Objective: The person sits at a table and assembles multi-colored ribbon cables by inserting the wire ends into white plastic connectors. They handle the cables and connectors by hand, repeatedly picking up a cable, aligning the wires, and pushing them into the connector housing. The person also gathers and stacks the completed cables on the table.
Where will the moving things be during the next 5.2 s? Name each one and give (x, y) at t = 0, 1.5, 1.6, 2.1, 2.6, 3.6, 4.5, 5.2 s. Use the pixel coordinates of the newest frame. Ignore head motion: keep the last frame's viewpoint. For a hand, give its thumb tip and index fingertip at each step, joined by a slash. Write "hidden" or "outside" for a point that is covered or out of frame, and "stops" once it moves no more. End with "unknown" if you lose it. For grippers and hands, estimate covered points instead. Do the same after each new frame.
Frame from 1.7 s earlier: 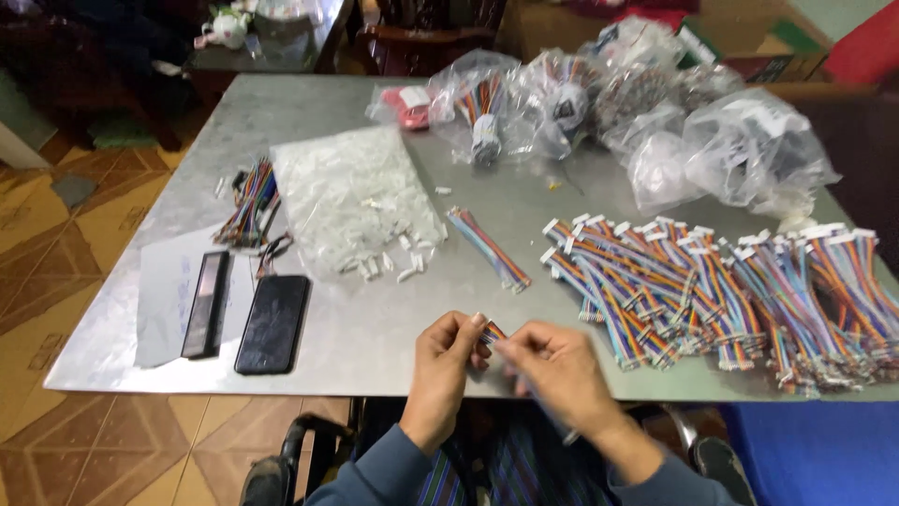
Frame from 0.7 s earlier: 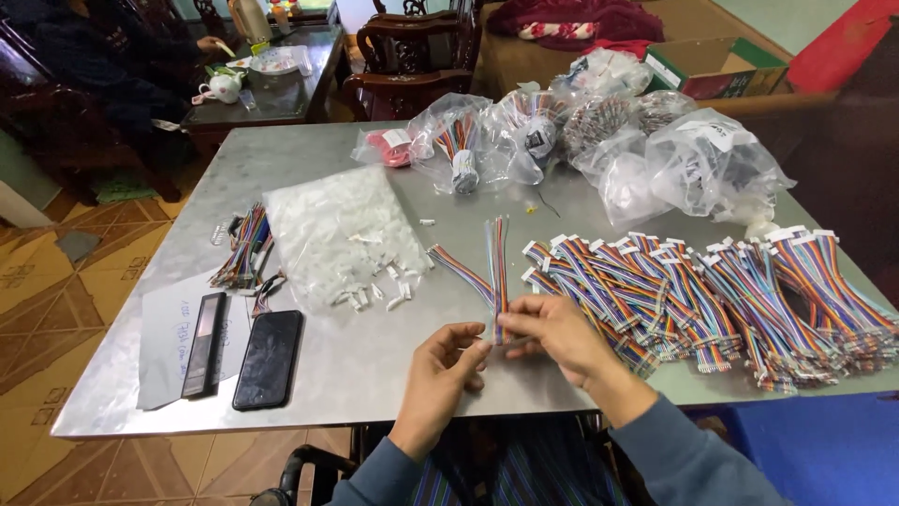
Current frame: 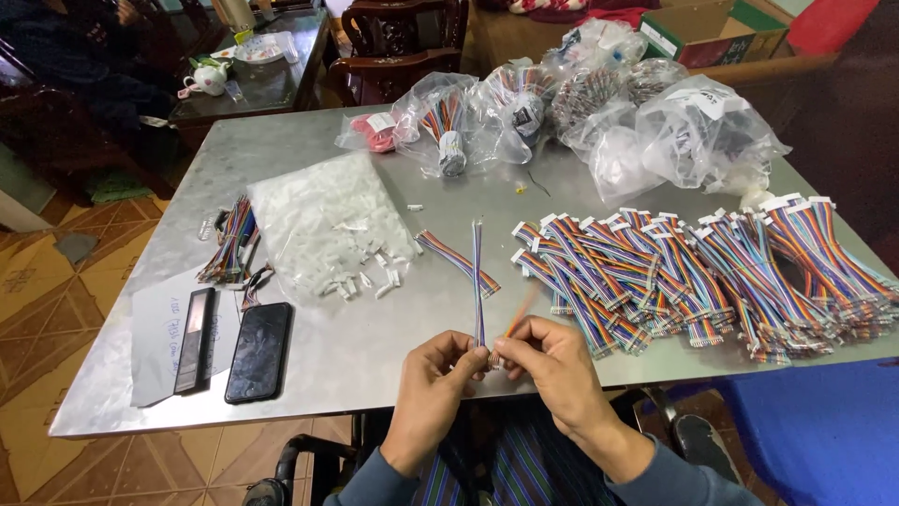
rainbow ribbon cable: (490, 309) (521, 339) (519, 337) (519, 344) (520, 362) (521, 387) (523, 361) (523, 361)
left hand: (485, 347)/(484, 362) (495, 385)/(497, 404) (493, 381)/(489, 400) (494, 389)/(496, 406) (490, 410)/(495, 407) (478, 343)/(474, 355) (462, 330)/(469, 321) (471, 328)/(480, 320)
right hand: (496, 343)/(499, 355) (502, 329)/(510, 340) (497, 332)/(503, 341) (503, 329)/(509, 339) (511, 319)/(519, 328) (482, 353)/(490, 360) (492, 342)/(505, 358) (491, 341)/(524, 360)

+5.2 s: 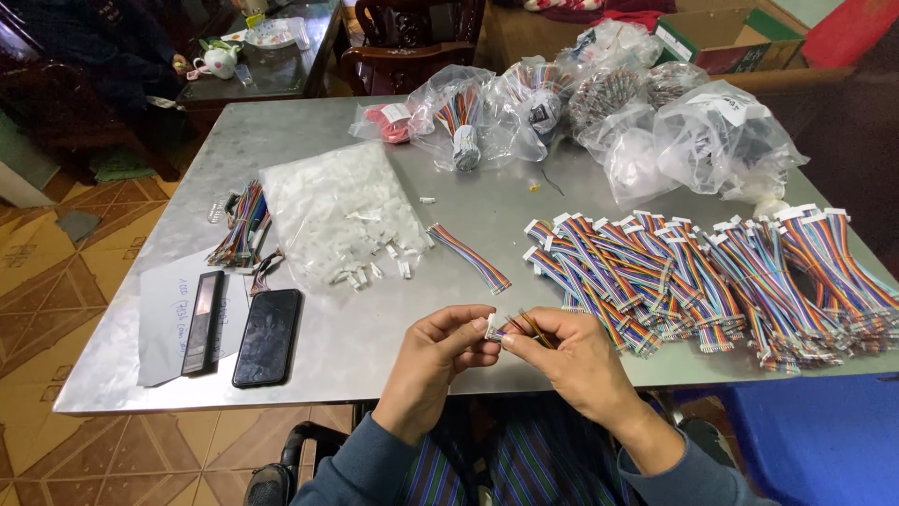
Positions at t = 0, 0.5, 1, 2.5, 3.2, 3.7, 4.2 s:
left hand: (487, 321)/(495, 313) (483, 319)/(493, 313) (486, 321)/(494, 313) (488, 328)/(497, 310) (489, 326)/(498, 310) (488, 328)/(499, 312) (494, 320)/(497, 333)
right hand: (505, 335)/(539, 355) (502, 338)/(507, 351) (503, 339)/(509, 354) (503, 336)/(509, 350) (502, 340)/(512, 352) (506, 331)/(502, 346) (499, 335)/(493, 345)

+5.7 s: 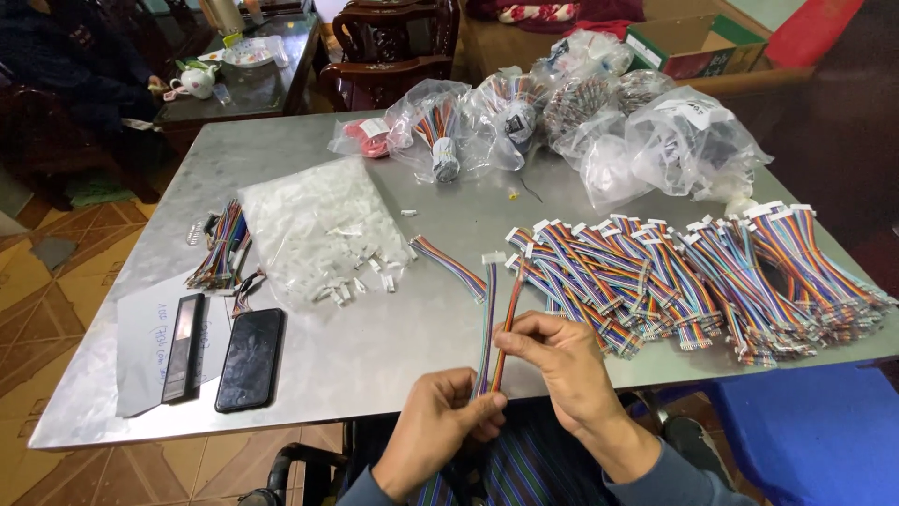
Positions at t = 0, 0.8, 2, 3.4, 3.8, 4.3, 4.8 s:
rainbow ribbon cable: (497, 327) (495, 414) (538, 408) (548, 417) (516, 370) stops
white plastic connector: (493, 257) (460, 338) (474, 344) (487, 339) (482, 335) stops
left hand: (505, 397)/(492, 413) (484, 357)/(472, 325) (468, 349)/(475, 332) (487, 350)/(486, 331) (480, 345)/(482, 331) stops
right hand: (496, 339)/(498, 337) (481, 356)/(486, 372) (494, 347)/(487, 350) (501, 344)/(501, 352) (498, 343)/(486, 345) (492, 344)/(497, 354) (494, 342)/(490, 350)

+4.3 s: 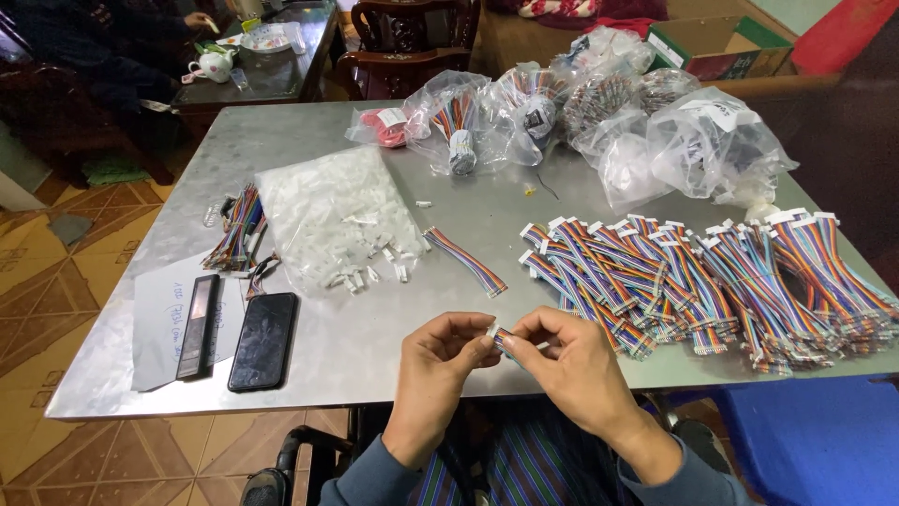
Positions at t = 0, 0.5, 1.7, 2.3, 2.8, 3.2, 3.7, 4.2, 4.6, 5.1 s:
rainbow ribbon cable: (524, 361) (524, 362) (499, 368) (500, 361) hidden hidden hidden hidden hidden hidden
rainbow ribbon cable: (465, 260) (465, 260) (465, 260) (465, 260) (461, 256) (481, 261) (492, 287) (516, 313) (521, 315) (533, 341)
white plastic connector: (493, 329) (493, 330) (461, 341) (451, 326) hidden hidden hidden hidden hidden hidden
left hand: (493, 335)/(495, 322) (494, 335)/(495, 322) (466, 335)/(463, 357) (448, 318)/(447, 346) (460, 327)/(463, 317) (461, 326)/(461, 316) (491, 346)/(486, 361) (497, 363)/(498, 379) (496, 365)/(489, 381) (508, 389)/(508, 403)
right hand: (505, 339)/(509, 350) (506, 338)/(502, 345) (482, 360)/(482, 374) (501, 367)/(501, 385) (479, 286)/(495, 268) (488, 296)/(492, 301) (488, 339)/(494, 351) (492, 352)/(494, 361) (488, 356)/(496, 364) (522, 319)/(528, 322)

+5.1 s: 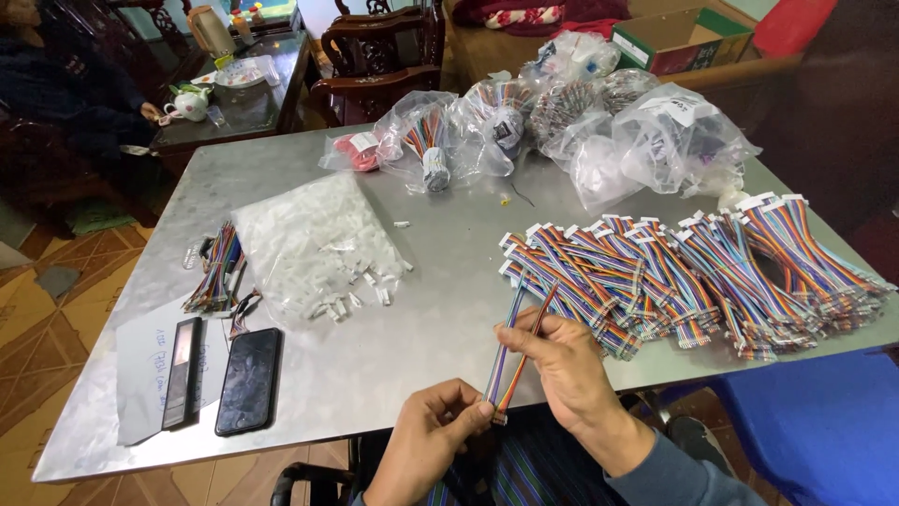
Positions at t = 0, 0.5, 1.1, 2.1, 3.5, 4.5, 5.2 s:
rainbow ribbon cable: (511, 354) (510, 371) (505, 424) (527, 386) (519, 374) (512, 378) (529, 390)
white plastic connector: hidden hidden hidden (387, 309) (455, 345) (465, 347) (474, 349)
left hand: (494, 405)/(495, 419) (487, 424)/(488, 436) (486, 360)/(483, 371) (389, 310)/(401, 307) (455, 345)/(456, 333) (460, 343)/(471, 328) (470, 357)/(477, 338)
right hand: (501, 332)/(508, 335) (505, 330)/(517, 337) (480, 388)/(503, 391) (490, 351)/(492, 361) (489, 351)/(487, 359) (481, 358)/(487, 372) (486, 362)/(498, 378)

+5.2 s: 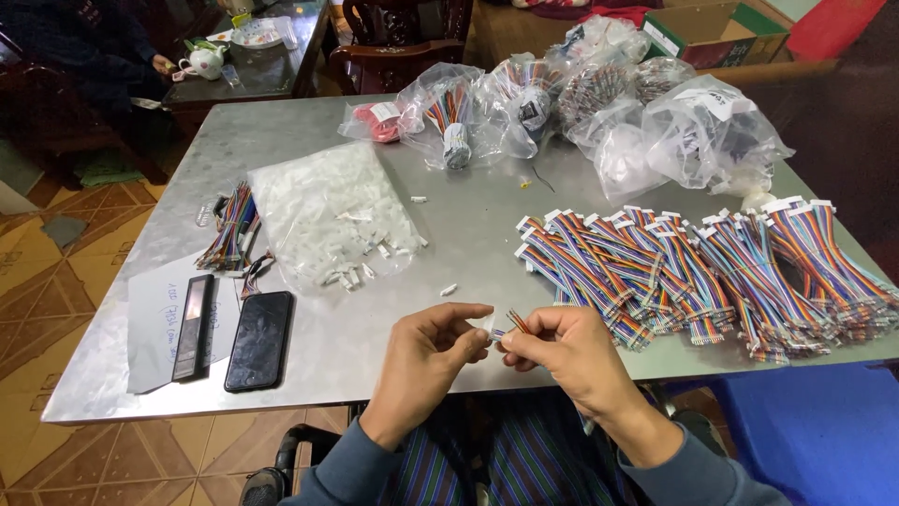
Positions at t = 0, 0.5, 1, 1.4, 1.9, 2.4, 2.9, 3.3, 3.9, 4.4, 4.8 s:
rainbow ribbon cable: (549, 367) (548, 364) (547, 365) (540, 360) (530, 356) (537, 361) (499, 305) (505, 314) (509, 391) (515, 404) (535, 389)
white plastic connector: (490, 325) (496, 323) (491, 320) (493, 318) (492, 315) (511, 299) (487, 228) (501, 240) (487, 312) (448, 347) (472, 346)
left hand: (487, 332)/(494, 314) (484, 330)/(498, 314) (486, 326)/(496, 309) (487, 326)/(497, 311) (488, 320)/(490, 335) (490, 328)/(494, 319) (511, 359)/(502, 381) (509, 380)/(482, 399) (493, 372)/(459, 307) (492, 340)/(484, 353) (474, 346)/(477, 341)
right hand: (501, 339)/(512, 355) (501, 333)/(503, 349) (501, 336)/(499, 350) (500, 332)/(498, 350) (495, 334)/(488, 343) (514, 316)/(505, 313) (496, 354)/(500, 358) (503, 341)/(509, 343) (494, 340)/(507, 350) (492, 357)/(503, 372) (504, 336)/(502, 346)

